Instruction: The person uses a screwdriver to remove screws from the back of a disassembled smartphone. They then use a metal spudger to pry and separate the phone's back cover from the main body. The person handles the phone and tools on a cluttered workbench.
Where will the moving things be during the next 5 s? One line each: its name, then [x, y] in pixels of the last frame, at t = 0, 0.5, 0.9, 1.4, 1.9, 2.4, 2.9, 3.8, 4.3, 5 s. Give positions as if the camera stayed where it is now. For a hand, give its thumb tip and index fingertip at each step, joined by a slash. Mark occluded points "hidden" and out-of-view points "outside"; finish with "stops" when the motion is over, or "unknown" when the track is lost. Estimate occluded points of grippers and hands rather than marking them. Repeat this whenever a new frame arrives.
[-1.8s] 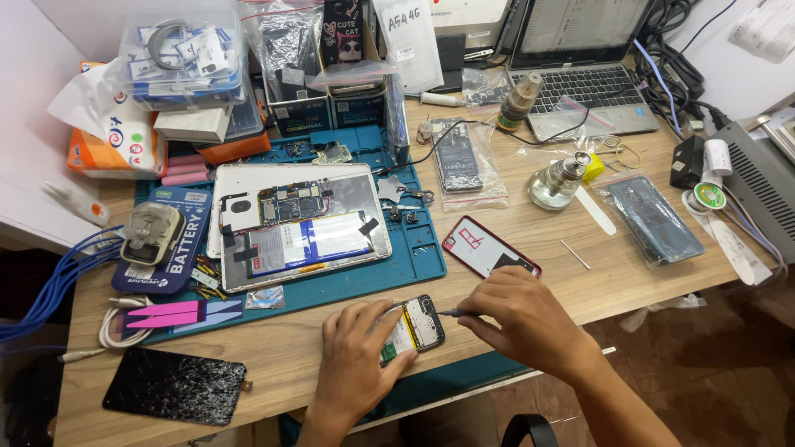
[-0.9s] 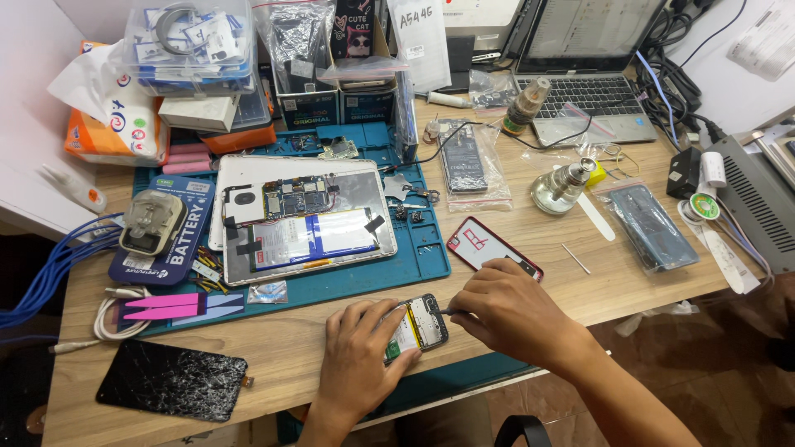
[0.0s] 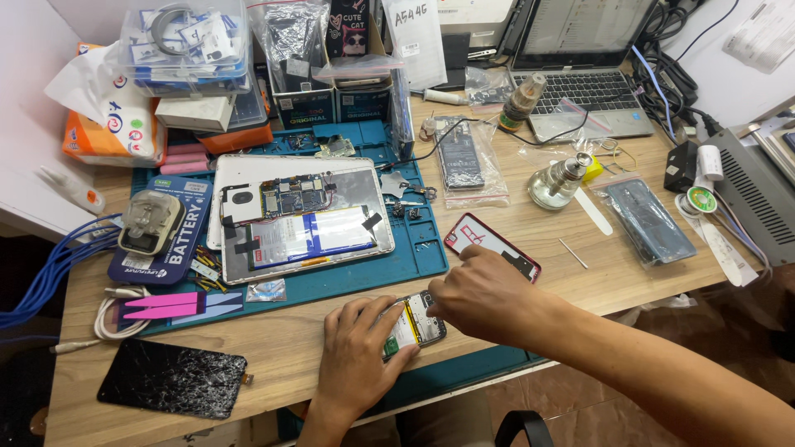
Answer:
opened smartphone with exposed battery: [404, 325] [404, 327] [403, 328] [404, 319] [412, 333] [413, 335] [412, 338] [412, 340] [413, 341] [421, 344]
precision screwdriver: [437, 304] [439, 306] [465, 299] [499, 290] [457, 313] [462, 322] [463, 328] [462, 333] [464, 334] [450, 309]
left hand: [416, 348]/[401, 307] [415, 347]/[401, 307] [413, 349]/[401, 309] [416, 345]/[389, 283] [390, 330]/[379, 294] [389, 328]/[381, 294] [387, 331]/[381, 297] [386, 333]/[380, 300] [388, 334]/[384, 300] [419, 381]/[354, 305]
right hand: [426, 315]/[454, 301] [440, 318]/[449, 295] [441, 297]/[449, 298] [484, 305]/[485, 289] [429, 317]/[423, 293] [431, 322]/[433, 281] [431, 325]/[435, 282] [431, 329]/[435, 285] [431, 329]/[434, 285] [426, 320]/[408, 293]

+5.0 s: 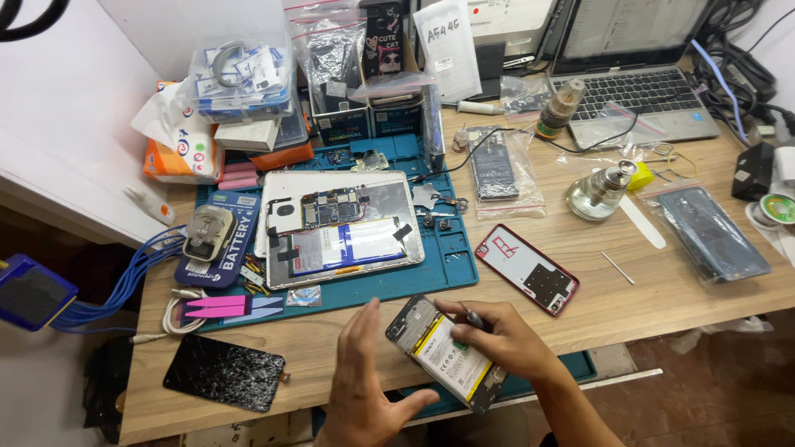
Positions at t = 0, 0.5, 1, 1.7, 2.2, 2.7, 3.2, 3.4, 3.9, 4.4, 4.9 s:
opened smartphone with exposed battery: [447, 354] [455, 372] [420, 344] stops
precision screwdriver: [477, 320] [457, 327] [561, 265] [558, 267] [499, 317] [501, 332] [505, 340] [506, 339] [504, 341] [504, 341] [508, 323]
left hand: [441, 391]/[378, 313] [441, 406]/[431, 335] [413, 379]/[395, 325] [419, 377]/[394, 310] [440, 315]/[451, 305] [451, 327]/[453, 319] [455, 340]/[456, 332] [453, 339]/[454, 331] [453, 342]/[454, 336] [440, 339]/[439, 336] [438, 339]/[448, 330]
right hand: [452, 330]/[436, 303] [442, 354]/[459, 343] [562, 275]/[558, 263] [552, 269]/[553, 259] [501, 326]/[498, 309] [498, 340]/[492, 326] [500, 347]/[491, 334] [503, 347]/[496, 332] [502, 347]/[489, 330] [500, 351]/[495, 308] [500, 327]/[517, 317]

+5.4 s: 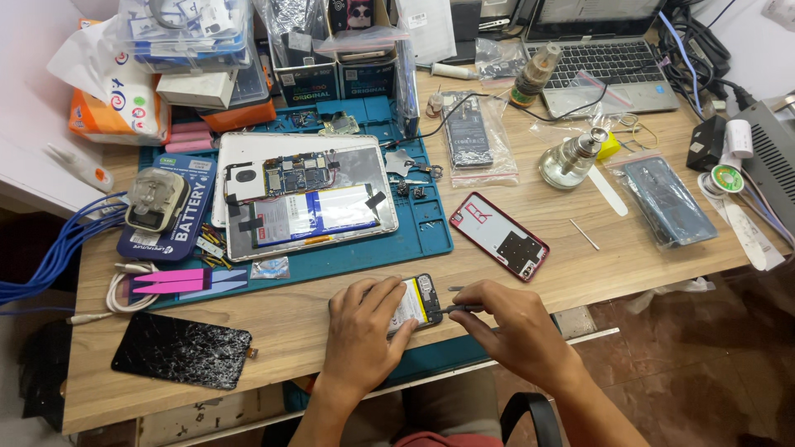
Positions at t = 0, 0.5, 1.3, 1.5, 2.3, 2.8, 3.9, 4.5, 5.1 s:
precision screwdriver: [473, 308] [469, 305] [445, 306] [440, 307] [520, 233] [521, 245] [484, 288] [472, 302] [470, 306]
left hand: [414, 323]/[404, 284] [414, 322]/[404, 284] [414, 323]/[403, 284] [413, 323]/[403, 285] [413, 325]/[403, 285] [414, 323]/[407, 284] [408, 294]/[415, 281] stops
right hand: [453, 316]/[459, 302] [449, 313]/[454, 302] [437, 306]/[433, 300] [450, 306]/[437, 297] [510, 241]/[513, 229] [512, 249]/[514, 238] [479, 293]/[476, 279] [467, 311]/[464, 294] [466, 313]/[464, 298]

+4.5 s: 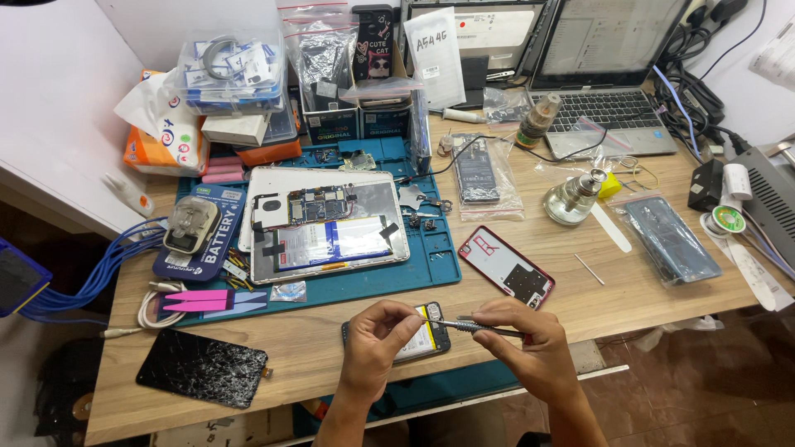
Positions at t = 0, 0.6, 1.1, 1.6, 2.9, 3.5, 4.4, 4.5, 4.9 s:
precision screwdriver: [479, 328] [477, 331] [476, 327] [465, 301] [467, 309] [475, 317] [479, 305] [474, 300] [461, 298]
left hand: [418, 319]/[419, 318] [418, 324]/[418, 321] [422, 328]/[425, 319] [420, 353]/[409, 318] [397, 319]/[412, 315] [417, 326]/[421, 320] [409, 346]/[402, 317] [410, 354]/[394, 316] [411, 357]/[397, 319]
right hand: [475, 336]/[472, 320] [474, 338]/[472, 323] [473, 335]/[471, 320] [449, 308]/[455, 303] [456, 323]/[461, 309] [463, 329]/[468, 317] [464, 314]/[469, 302] [462, 307]/[465, 299] [447, 307]/[452, 299]

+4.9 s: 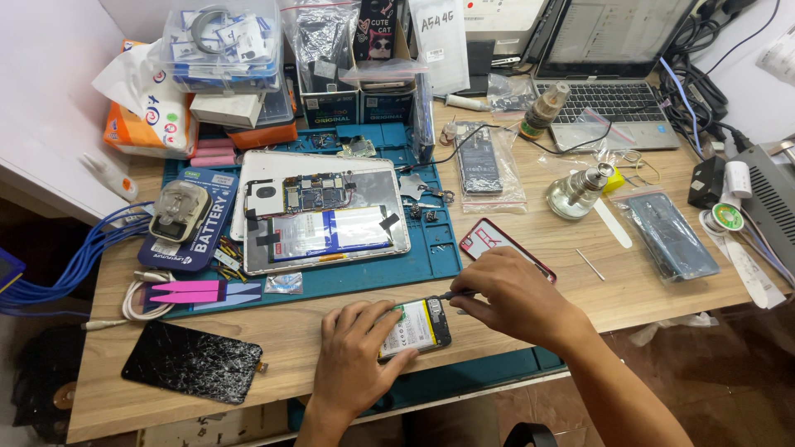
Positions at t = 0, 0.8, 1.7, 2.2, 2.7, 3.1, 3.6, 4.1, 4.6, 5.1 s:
precision screwdriver: [466, 293] [462, 293] [476, 306] [476, 305] [476, 306] [477, 309] [482, 312] [483, 312] [479, 298] [464, 291]
left hand: [412, 352]/[398, 313] [413, 352]/[397, 312] [416, 312]/[423, 308] [403, 304]/[409, 316] [411, 311]/[412, 309] [415, 314]/[415, 307] [419, 322]/[418, 314] [424, 328]/[424, 324] [424, 361]/[408, 306] [420, 357]/[407, 307]
right hand: [451, 303]/[456, 295] [450, 304]/[454, 295] [464, 316]/[470, 305] [464, 317]/[470, 303] [463, 319]/[468, 303] [467, 319]/[471, 306] [470, 321]/[474, 310] [469, 318]/[475, 312] [471, 304]/[475, 299] [454, 300]/[459, 292]

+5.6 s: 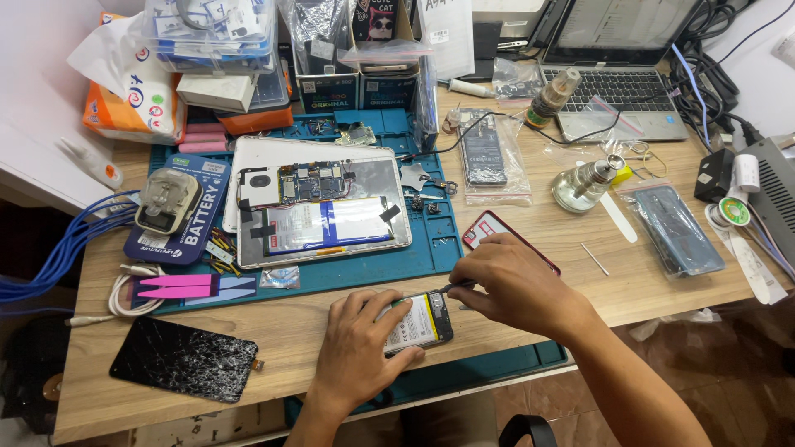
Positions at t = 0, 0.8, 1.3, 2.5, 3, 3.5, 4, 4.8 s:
precision screwdriver: [462, 286] [438, 290] [443, 292] [456, 289] [478, 301] [588, 245] [594, 243] [594, 243]
right hand: [450, 293]/[458, 287] [411, 287]/[463, 296] [449, 281]/[437, 282] [444, 305]/[449, 274] [446, 287]/[467, 288] [569, 252]/[568, 242] [528, 259]/[528, 248] [497, 232]/[495, 233]

